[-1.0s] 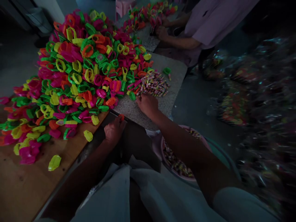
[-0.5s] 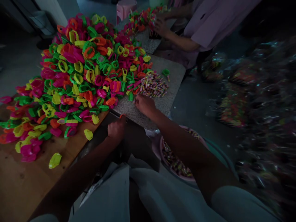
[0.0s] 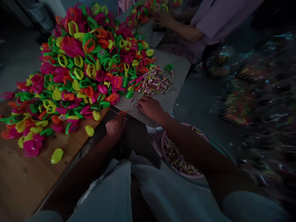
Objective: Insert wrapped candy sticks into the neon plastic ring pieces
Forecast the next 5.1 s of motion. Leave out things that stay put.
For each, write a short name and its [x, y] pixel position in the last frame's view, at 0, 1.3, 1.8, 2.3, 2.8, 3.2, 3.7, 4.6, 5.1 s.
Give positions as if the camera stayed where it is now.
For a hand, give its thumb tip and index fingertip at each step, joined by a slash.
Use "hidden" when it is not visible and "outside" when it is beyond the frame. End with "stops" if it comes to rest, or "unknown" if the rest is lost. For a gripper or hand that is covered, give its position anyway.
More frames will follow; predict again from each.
orange plastic ring piece: [122, 114] [122, 114] [123, 114] [125, 113] [140, 95] [151, 82] [166, 65] stops
green plastic ring piece: [130, 94] [130, 94] [130, 94] [130, 94] [130, 94] [132, 90] [122, 108] [119, 110] [121, 111]
wrapped candy stick: [137, 105] hidden hidden hidden [146, 94] [156, 85] [169, 72] stops
left hand: [124, 116]/[124, 115] [124, 117]/[125, 117] [125, 118]/[126, 118] [127, 116]/[128, 116] [127, 108]/[130, 104] [131, 95]/[130, 88] [123, 112]/[120, 106] [123, 117]/[126, 112] [125, 116]/[126, 116]
right hand: [138, 105]/[139, 106] [130, 113]/[125, 113] [131, 114]/[126, 113] [131, 113]/[128, 113] [149, 96]/[146, 95] unknown

